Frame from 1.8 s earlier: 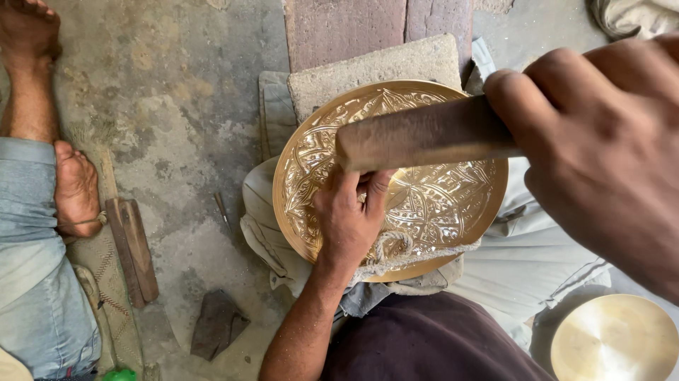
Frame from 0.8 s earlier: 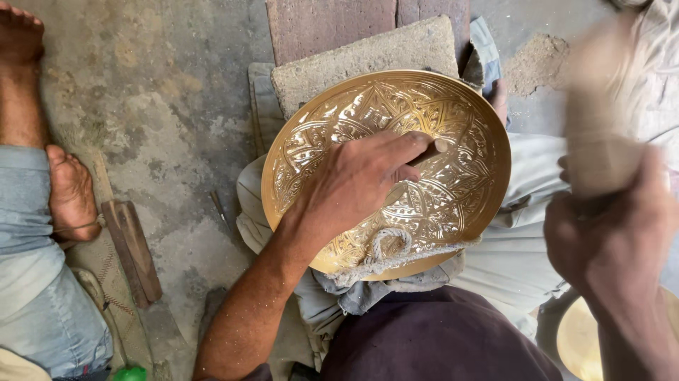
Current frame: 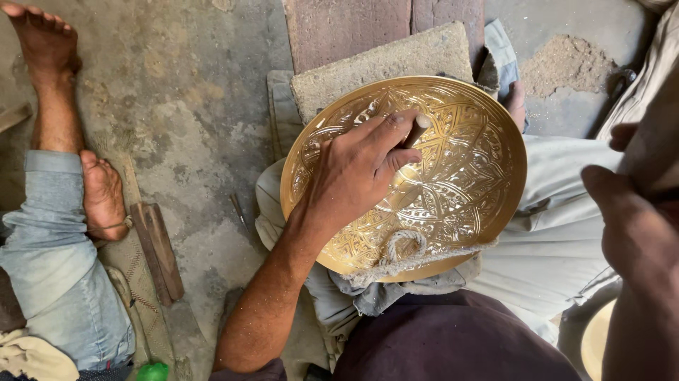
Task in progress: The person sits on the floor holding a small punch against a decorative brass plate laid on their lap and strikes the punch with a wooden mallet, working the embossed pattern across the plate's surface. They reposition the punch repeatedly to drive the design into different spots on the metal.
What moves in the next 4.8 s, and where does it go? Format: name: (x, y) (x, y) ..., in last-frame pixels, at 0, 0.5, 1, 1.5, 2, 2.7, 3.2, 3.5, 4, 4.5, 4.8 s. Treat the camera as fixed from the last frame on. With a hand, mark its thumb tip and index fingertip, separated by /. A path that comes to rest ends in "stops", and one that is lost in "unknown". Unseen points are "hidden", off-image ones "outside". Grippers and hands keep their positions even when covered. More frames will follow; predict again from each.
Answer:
wooden mallet stick: (660, 159) (619, 147) (599, 152) (585, 155) (607, 138) (505, 145) (594, 171) (580, 171) (634, 193) (566, 206) (596, 219)
small metal punch: (415, 131) (426, 141) (431, 148) (426, 153) (411, 152) (352, 189) (370, 191) (377, 195) (435, 189) stops
left hand: (419, 160)/(417, 117) (420, 162)/(429, 130) (419, 161)/(439, 136) (407, 163)/(429, 142) (397, 165)/(411, 142) (377, 180)/(362, 167) (399, 200)/(382, 191) (408, 202)/(394, 192) (423, 199)/(439, 181) (415, 194)/(443, 180) (414, 199)/(435, 183)
right hand: (596, 176)/(611, 156) (581, 162)/(567, 151) (572, 164)/(567, 146) (571, 172)/(584, 134) (583, 156)/(576, 114) (529, 147)/(511, 100) (602, 184)/(588, 124) (573, 175)/(562, 128) (584, 190)/(590, 173) (574, 210)/(592, 187) (563, 233)/(581, 195)

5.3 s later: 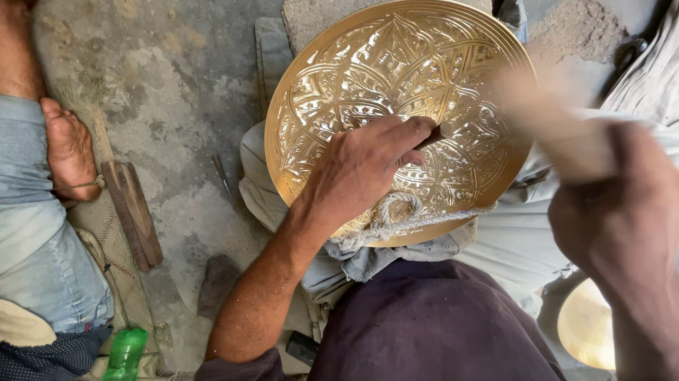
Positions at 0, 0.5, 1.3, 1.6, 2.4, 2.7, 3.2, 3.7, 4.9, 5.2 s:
wooden mallet stick: (586, 153) (566, 160) (628, 151) (580, 141) (594, 82) (570, 120) (620, 147) (630, 150) (621, 272) (628, 248)
small metal punch: (432, 137) (402, 133) (431, 128) (431, 126) (378, 134) (359, 156) (359, 167) (361, 175) (298, 304) (330, 244)
left hand: (415, 149)/(430, 131) (408, 149)/(401, 127) (417, 146)/(436, 113) (406, 139)/(436, 113) (398, 151)/(383, 128) (387, 161)/(369, 142) (385, 166)/(367, 152) (386, 180)/(367, 170) (314, 309)/(303, 289) (350, 257)/(332, 224)
right hand: (576, 171)/(584, 139) (593, 178)/(580, 146) (580, 169)/(590, 148) (576, 162)/(591, 125) (595, 108)/(594, 54) (555, 115)/(542, 69) (558, 126)/(543, 85) (563, 141)/(548, 113) (578, 271)/(587, 262) (579, 251)/(591, 240)

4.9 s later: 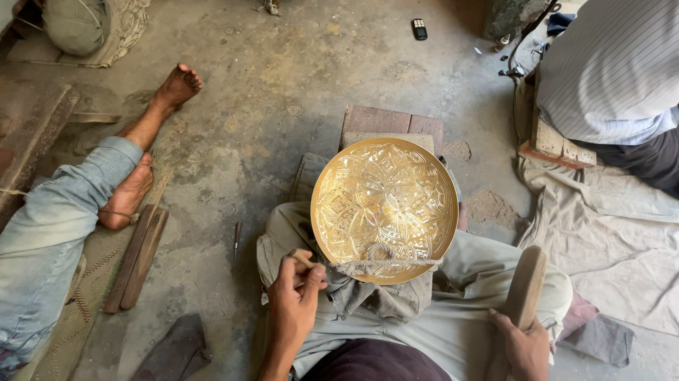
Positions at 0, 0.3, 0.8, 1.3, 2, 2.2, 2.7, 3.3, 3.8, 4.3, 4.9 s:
wooden mallet stick: (518, 312) (521, 300) (516, 273) (513, 274) (512, 219) (476, 139) (462, 132) (467, 177) (486, 187) (463, 169) (449, 143)
small metal punch: (308, 265) (345, 217) (363, 167) (359, 165) (380, 159) (380, 159) (374, 170) (397, 172) (396, 160) (392, 168) (379, 163)
left hand: (320, 267)/(312, 259) (355, 223)/(347, 209) (373, 170)/(366, 163) (368, 165)/(362, 162) (388, 163)/(382, 157) (390, 164)/(380, 163) (389, 171)/(378, 174) (397, 181)/(398, 171) (398, 170)/(399, 154) (393, 175)/(395, 164) (388, 168)/(383, 160)
right hand: (492, 307)/(500, 312) (492, 299)/(502, 301) (488, 274)/(498, 279) (486, 276)/(498, 281) (486, 227)/(508, 223) (465, 155)/(482, 127) (453, 127)/(447, 120) (474, 187)/(475, 164) (481, 197)/(494, 176) (468, 168)/(464, 155) (456, 148)/(459, 129)

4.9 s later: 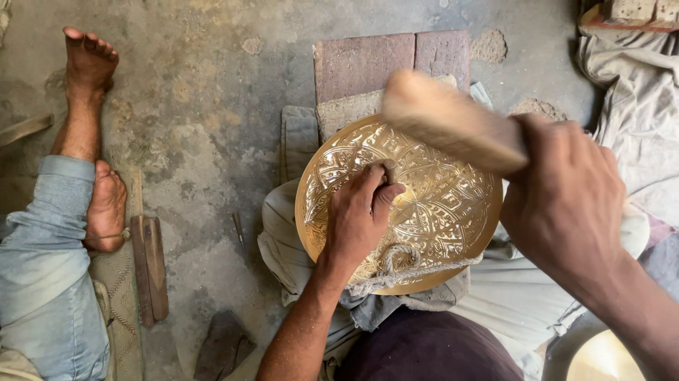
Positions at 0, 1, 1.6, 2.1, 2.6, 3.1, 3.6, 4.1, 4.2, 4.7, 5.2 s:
wooden mallet stick: (509, 146) (521, 134) (568, 235) (584, 209) (587, 202) (568, 193) (556, 188) (558, 182) (588, 176) (564, 171) (554, 168)
small metal punch: (386, 175) (389, 173) (418, 176) (438, 179) (433, 179) (433, 178) (431, 178) (427, 178) (426, 176) (420, 174) (416, 173)
left hand: (403, 183)/(392, 166) (406, 185)/(390, 185) (426, 199)/(426, 171) (433, 199)/(436, 175) (429, 197)/(432, 176) (422, 196)/(429, 176) (421, 192)/(428, 174) (421, 193)/(426, 176) (421, 191)/(424, 173) (421, 192)/(421, 168) (418, 192)/(419, 165)
right hand: (524, 156)/(528, 116) (532, 149)/(544, 110) (542, 255)/(579, 211) (547, 221)/(582, 190) (545, 219)/(578, 184) (550, 199)/(570, 168) (555, 195)/(557, 168) (566, 192)/(566, 156) (552, 195)/(584, 167) (555, 194)/(575, 151) (562, 183)/(568, 144)

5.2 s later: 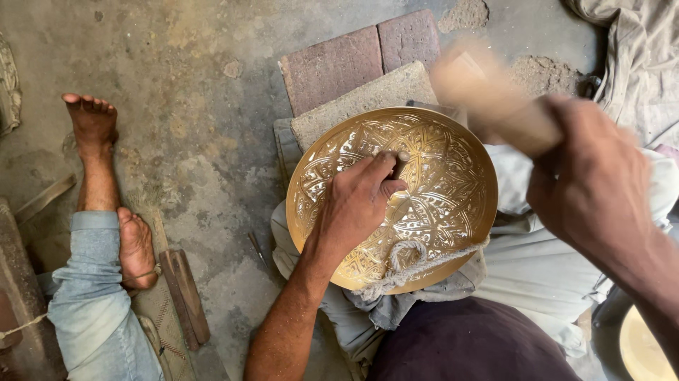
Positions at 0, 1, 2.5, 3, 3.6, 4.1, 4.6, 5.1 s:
wooden mallet stick: (541, 132) (525, 117) (539, 90) (523, 87) (519, 82) (465, 122) (468, 102) (455, 119)
small metal punch: (399, 166) (394, 161) (386, 160) (381, 159) (377, 160) (373, 175) (372, 163) (366, 170)
left hand: (404, 185)/(400, 157) (396, 180)/(390, 159) (393, 178)/(384, 152) (390, 177)/(380, 152) (388, 178)/(375, 155) (386, 178)/(370, 160) (387, 179)/(367, 165) (381, 181)/(363, 170)
right hand: (553, 147)/(551, 104) (538, 133)/(530, 92) (520, 108)/(534, 84) (521, 103)/(501, 66) (500, 121)/(501, 80) (471, 122)/(466, 104) (466, 97)/(469, 87) (452, 121)/(443, 105)

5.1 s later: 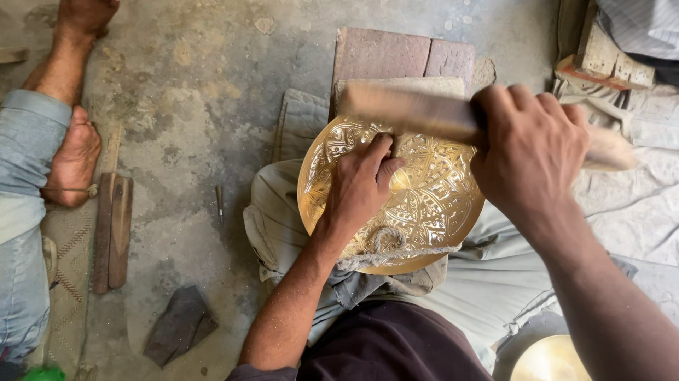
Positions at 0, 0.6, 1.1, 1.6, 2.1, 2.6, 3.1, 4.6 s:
wooden mallet stick: (488, 125) (465, 105) (453, 106) (453, 106) (448, 107) (446, 108) (465, 104) (457, 119)
small metal punch: (394, 146) (389, 148) (387, 149) (385, 150) (382, 152) (379, 153) (378, 152) (372, 156)
left hand: (403, 159)/(392, 145) (401, 162)/(390, 146) (398, 162)/(384, 153) (396, 163)/(382, 152) (393, 164)/(380, 156) (392, 165)/(377, 159) (392, 164)/(377, 156) (387, 167)/(373, 163)
right hand: (484, 127)/(486, 110) (476, 115)/(484, 104) (471, 110)/(477, 97) (468, 107)/(475, 97) (464, 114)/(469, 102) (455, 117)/(461, 107) (461, 114)/(468, 99) (480, 118)/(471, 103)

